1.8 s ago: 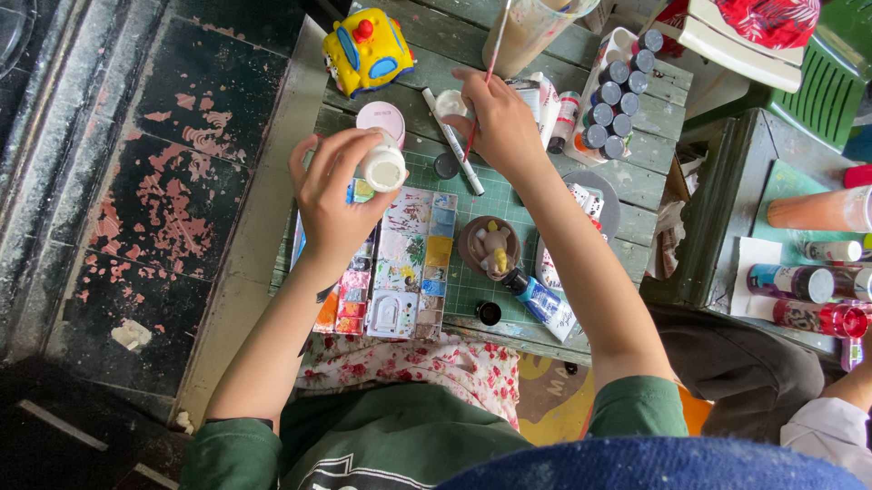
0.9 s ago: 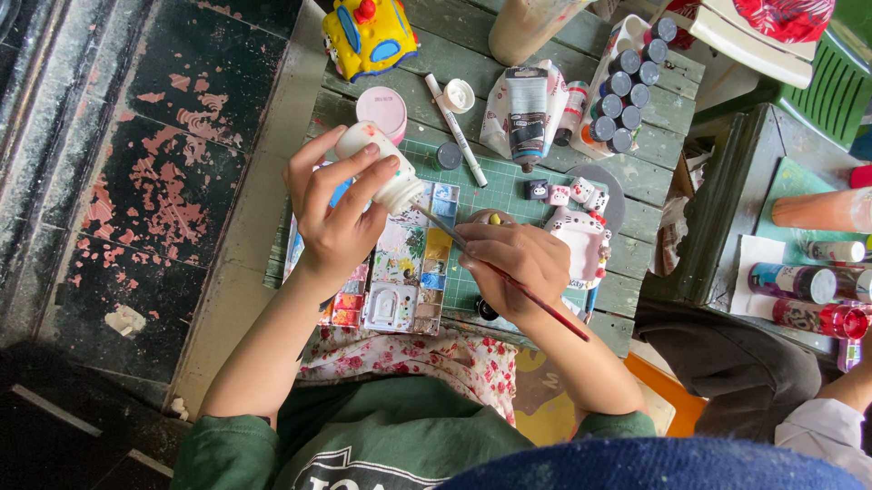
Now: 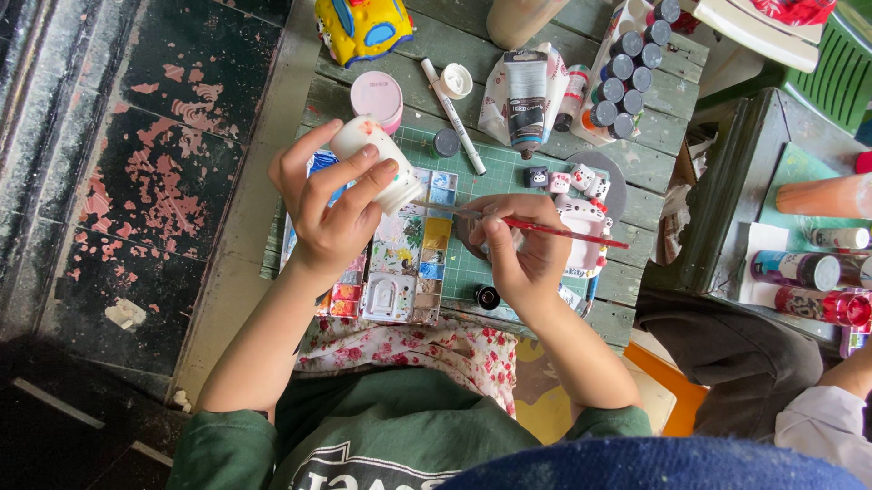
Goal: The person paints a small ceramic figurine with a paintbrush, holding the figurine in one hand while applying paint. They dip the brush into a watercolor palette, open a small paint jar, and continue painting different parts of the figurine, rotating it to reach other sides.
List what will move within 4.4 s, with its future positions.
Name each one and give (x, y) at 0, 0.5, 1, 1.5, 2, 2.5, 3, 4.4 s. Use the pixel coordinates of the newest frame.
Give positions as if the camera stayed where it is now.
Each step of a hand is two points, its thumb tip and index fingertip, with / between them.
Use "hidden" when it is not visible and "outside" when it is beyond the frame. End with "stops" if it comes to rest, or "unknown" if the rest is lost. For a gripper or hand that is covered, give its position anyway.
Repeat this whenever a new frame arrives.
small white paint jar: (376, 163) (377, 167) (337, 154) (272, 215) (289, 218) (297, 219) (327, 220) (308, 211)
red-handled paintbrush: (520, 225) (509, 206) (523, 216) (457, 254) (446, 254) (424, 280) (475, 309) (444, 268)
left hand: (377, 172)/(394, 170) (378, 178)/(393, 172) (337, 162)/(346, 157) (294, 213)/(262, 209) (309, 214)/(282, 212) (322, 220)/(295, 216) (332, 227)/(329, 216) (315, 215)/(308, 205)
right hand: (487, 220)/(496, 215) (496, 201)/(494, 199) (525, 212)/(526, 209) (435, 243)/(441, 241) (427, 245)/(432, 239) (429, 283)/(419, 274) (455, 296)/(468, 292) (426, 258)/(435, 252)

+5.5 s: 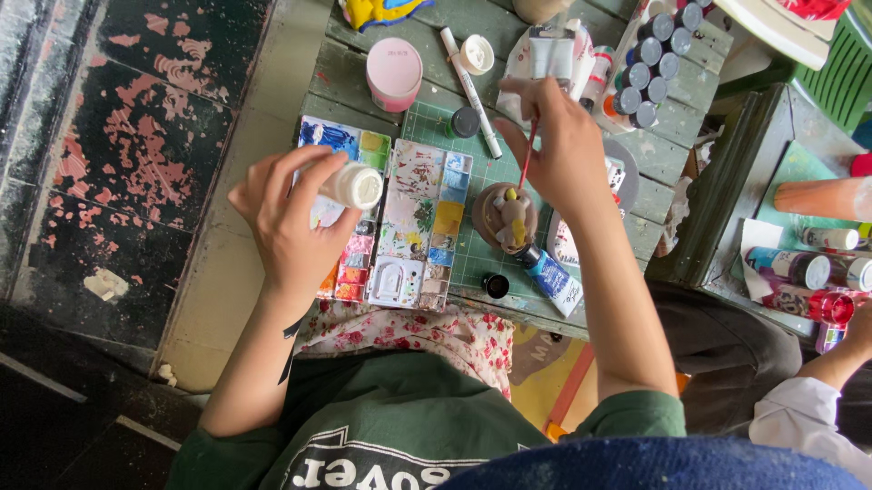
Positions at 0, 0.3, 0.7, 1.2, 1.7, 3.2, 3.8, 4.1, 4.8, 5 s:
small white paint jar: (345, 182) (361, 187) (383, 170) (409, 189) (421, 239) (455, 37) (487, 33) stops
white jar lid: (476, 54) (464, 78) (446, 116) (445, 170) (464, 227) (483, 19) (505, 14) stops
red-handled paintbrush: (530, 139) (467, 34) (509, 102) (503, 158) (519, 198) (573, 18) outside (583, 41) (438, 247) (440, 248)
left hand: (355, 203)/(340, 161) (371, 210)/(358, 163) (406, 186)/(377, 137) (429, 210)/(406, 155) (409, 206)/(447, 250) (470, 65)/(455, 7) (479, 79)/outside (331, 134)/(315, 112) (296, 225)/(288, 223) (301, 227)/(292, 223)
right hand: (501, 126)/(530, 109) (472, 68)/(458, 43) (464, 118)/(498, 117) (460, 197)/(498, 180) (477, 255)/(529, 219) (545, 43)/(565, 26) outside unknown

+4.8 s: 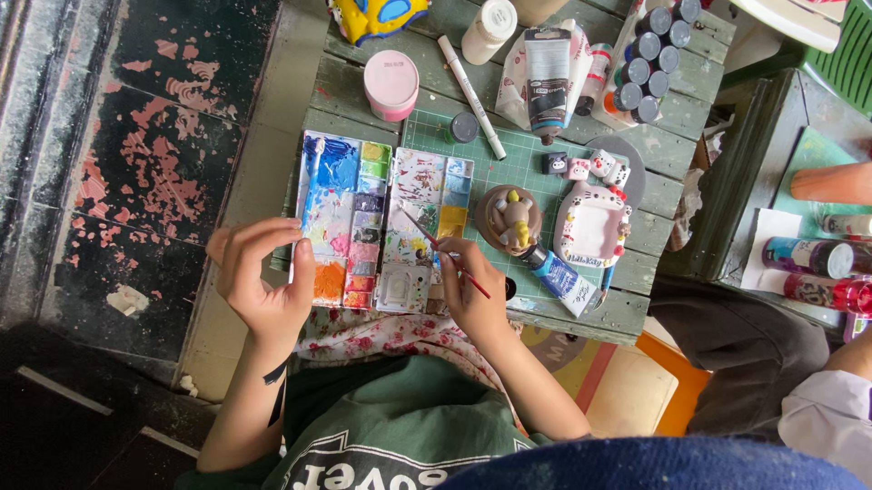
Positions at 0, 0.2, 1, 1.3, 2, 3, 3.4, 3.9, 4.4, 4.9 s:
red-handled paintbrush: (444, 252) (446, 253) (438, 256) (476, 283) (613, 330) (581, 469) stops
pink, blue and brown ceramic figurine: (510, 218) (510, 218) (510, 218) (510, 218) (501, 213) (480, 413) (475, 407) stops
left hand: (303, 236)/(295, 235) (308, 239)/(299, 235) (338, 205)/(332, 197) (407, 165)/(415, 144) (485, 234)/(510, 161) (480, 400)/(442, 387) (473, 411)/(446, 392) stops
right hand: (447, 256)/(448, 245) (446, 255)/(448, 246) (437, 259)/(441, 249) (485, 289)/(482, 276) (618, 334)/(616, 316) (558, 459)/(560, 430) (550, 456)/(556, 430) (552, 453)/(551, 427) (550, 447)/(551, 424) (554, 454)/(555, 429)

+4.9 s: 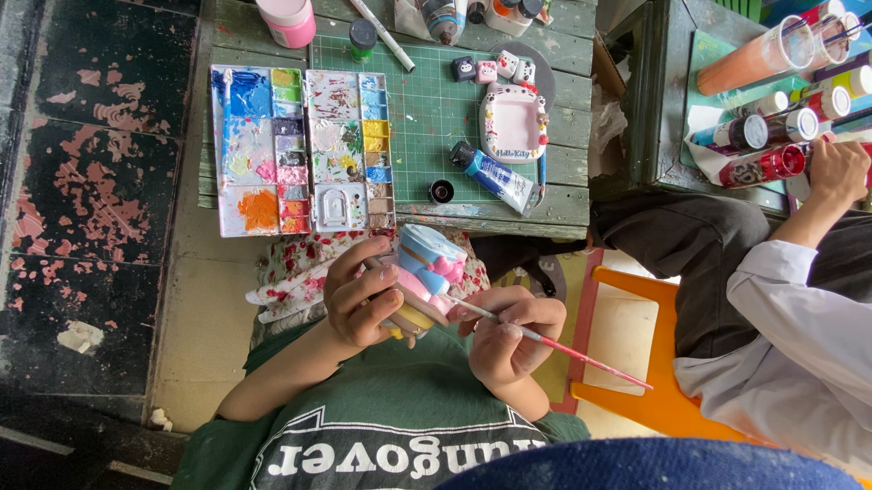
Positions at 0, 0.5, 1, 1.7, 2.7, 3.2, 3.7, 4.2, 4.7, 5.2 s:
red-handled paintbrush: (548, 342) (548, 341) (551, 340) (556, 332) (603, 286) (592, 242) (599, 241) (603, 242) (606, 243) (598, 234)
left hand: (436, 322)/(398, 292) (436, 324)/(400, 294) (436, 326)/(400, 295) (435, 321)/(391, 282) (431, 334)/(416, 226) (432, 338)/(423, 234) (437, 339)/(428, 237) (437, 340)/(429, 237) (438, 340)/(429, 237) (429, 332)/(429, 238)
right hand: (514, 327)/(514, 311) (508, 323)/(508, 310) (517, 324)/(517, 308) (538, 324)/(531, 304) (517, 273)/(519, 272) (505, 254)/(502, 257) (496, 260)/(497, 263) (496, 259)/(497, 263) (502, 254)/(502, 258) (510, 249)/(505, 258)

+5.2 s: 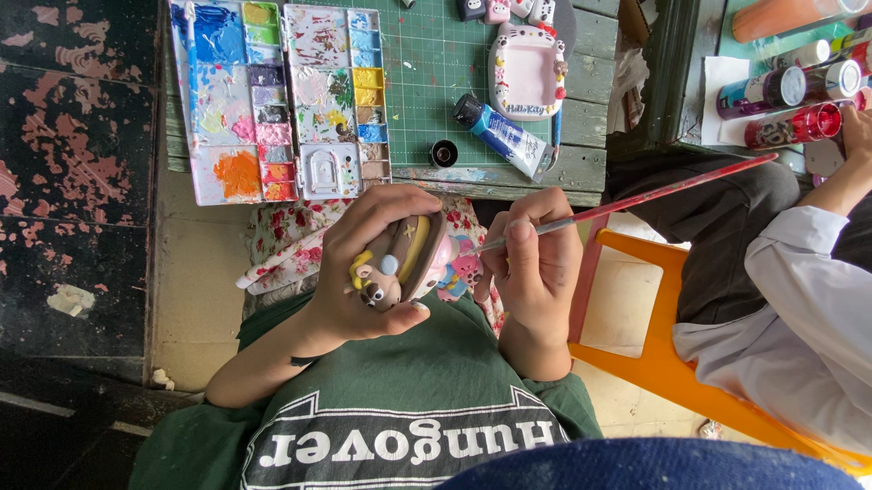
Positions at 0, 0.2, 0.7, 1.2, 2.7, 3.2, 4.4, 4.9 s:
red-handled paintbrush: (620, 204) (597, 201) (577, 192) (577, 186) (581, 195) (580, 192) (582, 192) (607, 249)
pink, blue and brown ceramic figurine: (414, 260) (415, 261) (415, 265) (416, 265) (416, 267) (415, 268) (415, 265) (410, 209)
left hand: (430, 311)/(430, 207) (424, 311)/(429, 208) (424, 313)/(432, 211) (424, 315)/(433, 214) (425, 315)/(435, 217) (423, 316)/(435, 219) (420, 309)/(432, 214) (384, 219)/(409, 168)
right hand: (520, 220)/(513, 229) (519, 223)/(511, 233) (513, 220)/(505, 230) (512, 218)/(505, 228) (517, 224)/(508, 234) (513, 227)/(505, 238) (525, 210)/(514, 222) (600, 241)/(568, 236)

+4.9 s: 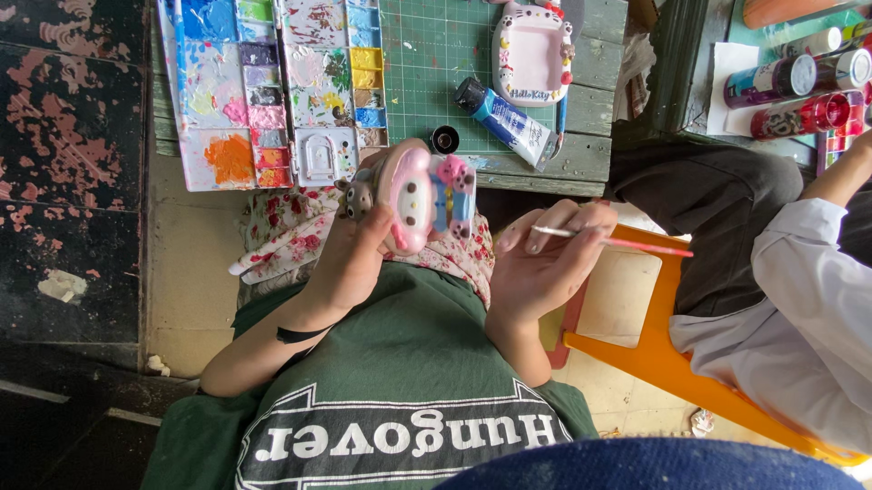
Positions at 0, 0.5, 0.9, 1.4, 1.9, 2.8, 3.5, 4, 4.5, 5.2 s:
red-handled paintbrush: (610, 241) (555, 300) (581, 265) (581, 255) (580, 244) (551, 203) (525, 197) (523, 194) (546, 214) (556, 227)
pink, blue and brown ceramic figurine: (409, 197) (425, 195) (433, 211) (427, 218) (423, 216) (425, 212) (429, 214) (428, 216) stops
left hand: (383, 207)/(409, 155) (359, 193)/(424, 162) (410, 269)/(407, 157) (429, 289)/(388, 163) (424, 287)/(381, 163) (396, 260)/(408, 173) (394, 256)/(418, 185) (392, 258)/(416, 187) (394, 261)/(416, 186) (403, 275)/(410, 175)
right hand: (604, 233)/(571, 227) (513, 281)/(519, 260) (549, 258)/(540, 245) (538, 232)/(532, 234) (531, 221)/(525, 223) (525, 210)/(512, 210) (522, 212)/(495, 209) (511, 211)/(490, 209) (543, 219)/(516, 219) (546, 224)/(523, 226)

